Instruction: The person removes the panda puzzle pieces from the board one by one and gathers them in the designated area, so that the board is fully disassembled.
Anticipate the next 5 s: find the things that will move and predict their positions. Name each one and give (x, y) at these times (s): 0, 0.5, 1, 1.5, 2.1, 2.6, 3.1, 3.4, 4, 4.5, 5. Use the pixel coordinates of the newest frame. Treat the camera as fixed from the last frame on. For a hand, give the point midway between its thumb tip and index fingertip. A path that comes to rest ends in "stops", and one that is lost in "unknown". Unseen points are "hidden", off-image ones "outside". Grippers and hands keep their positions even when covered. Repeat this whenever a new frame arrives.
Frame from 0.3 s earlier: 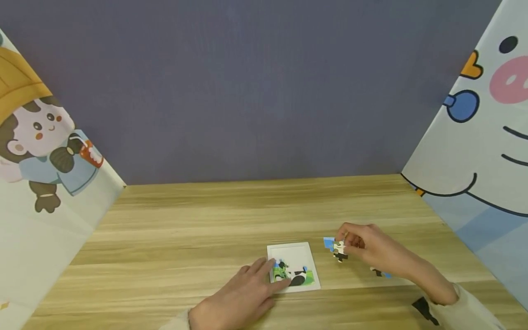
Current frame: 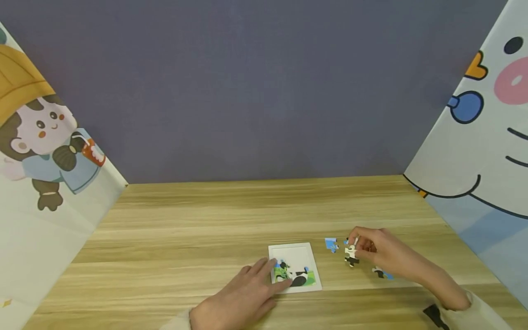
black and white panda torso puzzle piece: (351, 255) (357, 265) stops
right hand: (356, 253) (359, 262) (357, 263) (359, 265) (351, 258) (332, 255) (310, 256) (294, 259) (280, 269) (281, 270) (284, 265)

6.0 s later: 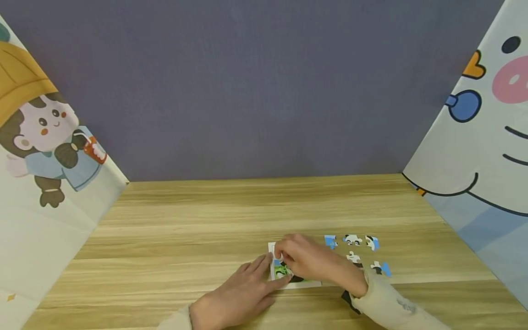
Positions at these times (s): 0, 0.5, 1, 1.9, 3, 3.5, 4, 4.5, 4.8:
blue and green edge puzzle piece: (280, 264) (283, 261) (296, 257) (329, 251) (331, 264) stops
right hand: (283, 260) (285, 257) (299, 256) (331, 250) (330, 258) (323, 256) (306, 278) stops

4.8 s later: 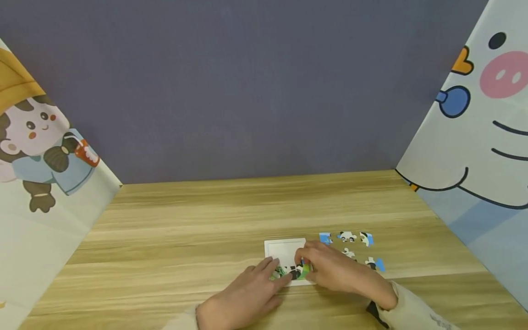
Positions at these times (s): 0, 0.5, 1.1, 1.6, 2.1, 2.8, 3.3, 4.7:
green and black corner puzzle piece with blue tab: (304, 270) (303, 272) (303, 272) (312, 267) (330, 268) (373, 280) (386, 291) (388, 290)
right hand: (305, 276) (304, 273) (303, 271) (314, 266) (333, 265) (372, 276) (383, 291) (288, 275)

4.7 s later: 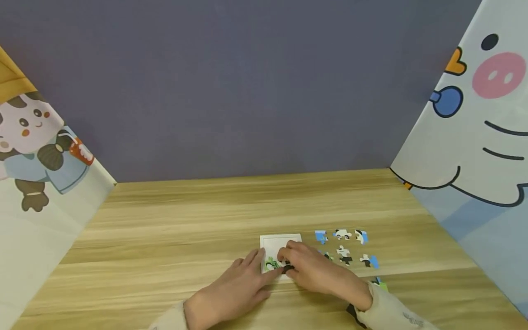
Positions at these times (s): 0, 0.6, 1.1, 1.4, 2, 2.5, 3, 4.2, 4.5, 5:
black and white panda leg puzzle piece: (286, 268) (283, 269) (283, 268) (283, 268) (282, 269) (284, 265) (312, 256) (348, 282) stops
left hand: (279, 284) (269, 281) (270, 282) (271, 283) (271, 283) (270, 284) (271, 284) (268, 280) stops
right hand: (284, 272) (284, 272) (284, 272) (285, 271) (287, 268) (289, 264) (316, 255) (351, 282) (350, 283) (337, 274)

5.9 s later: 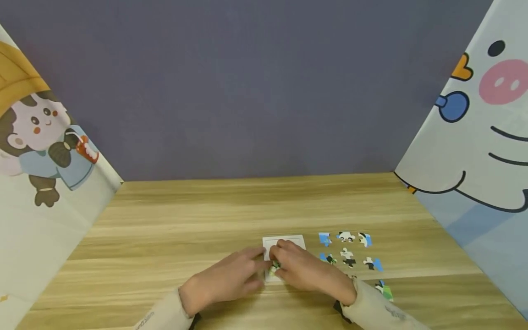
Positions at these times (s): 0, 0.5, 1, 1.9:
green bamboo corner puzzle piece: (275, 269) (275, 265) (286, 261) (327, 274)
left hand: (272, 275) (273, 262) unknown
right hand: (276, 272) (276, 269) (288, 260) (331, 270)

